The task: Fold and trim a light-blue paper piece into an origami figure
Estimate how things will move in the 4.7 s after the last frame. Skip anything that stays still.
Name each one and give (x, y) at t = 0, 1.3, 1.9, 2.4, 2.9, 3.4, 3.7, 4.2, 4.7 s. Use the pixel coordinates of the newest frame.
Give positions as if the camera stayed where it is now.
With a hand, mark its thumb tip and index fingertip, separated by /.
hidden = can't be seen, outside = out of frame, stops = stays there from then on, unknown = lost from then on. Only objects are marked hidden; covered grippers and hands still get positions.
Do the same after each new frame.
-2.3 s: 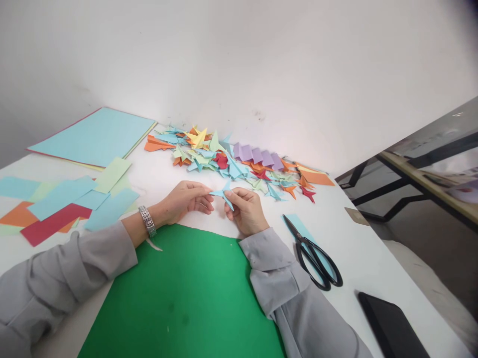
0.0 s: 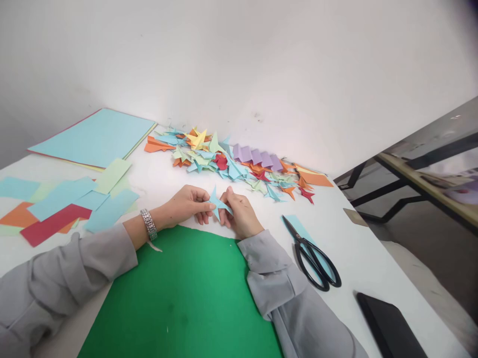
light-blue origami star: (217, 203) (214, 199) (218, 194) (219, 193) (222, 193) (221, 193) (218, 197) stops
left hand: (221, 208)/(209, 213) (219, 203)/(210, 210) (220, 194)/(209, 200) (218, 196)/(213, 199) (214, 193)/(213, 200) (211, 193)/(212, 195) (221, 199)/(215, 204) (220, 202)/(210, 208) (222, 198)/(213, 202)
right hand: (223, 188)/(220, 212) (214, 196)/(217, 208) (220, 191)/(222, 204) (222, 190)/(223, 202) (225, 187)/(228, 201) (224, 188)/(227, 201) (217, 194)/(222, 205) (214, 197)/(219, 206) (219, 192)/(223, 202)

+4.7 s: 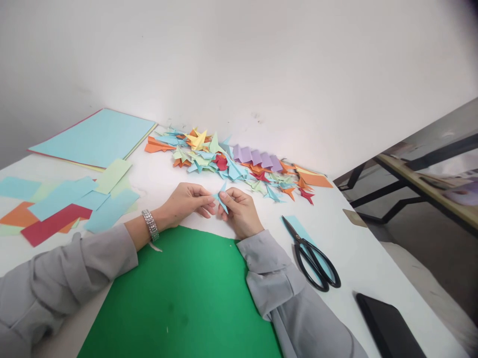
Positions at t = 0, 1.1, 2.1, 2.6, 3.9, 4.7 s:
light-blue origami star: (220, 198) (217, 196) (213, 199) (215, 197) (221, 188) (212, 190)
left hand: (222, 198)/(213, 203) (220, 201)/(219, 205) (219, 205)/(215, 208) (221, 199)/(210, 205) (217, 197)/(218, 194) (215, 193)/(210, 193)
right hand: (219, 192)/(223, 202) (229, 187)/(220, 202) (214, 197)/(218, 208) (217, 195)/(220, 206) (220, 193)/(219, 201) (212, 202)/(221, 201)

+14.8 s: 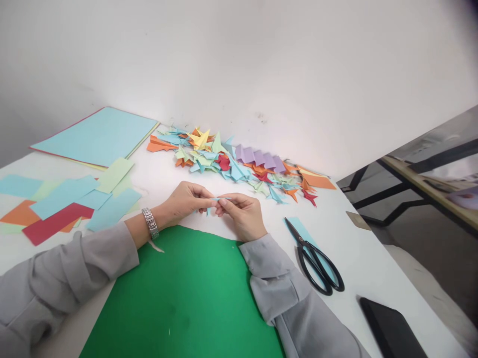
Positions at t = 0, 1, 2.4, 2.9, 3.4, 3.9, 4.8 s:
right hand: (218, 200)/(217, 200) (215, 202)/(213, 211) (214, 211)/(215, 211) (218, 206)/(217, 205) (219, 205)/(220, 210) (216, 210)/(217, 204) (216, 207)/(218, 207)

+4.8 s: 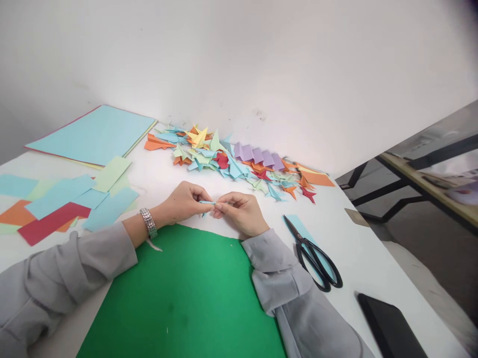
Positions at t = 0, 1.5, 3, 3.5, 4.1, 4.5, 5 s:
right hand: (214, 206)/(216, 206) (212, 204)/(215, 205) (216, 203)/(218, 206) (217, 203)/(218, 198) (216, 201)/(219, 203) (215, 203)/(217, 196) (221, 196)/(218, 202)

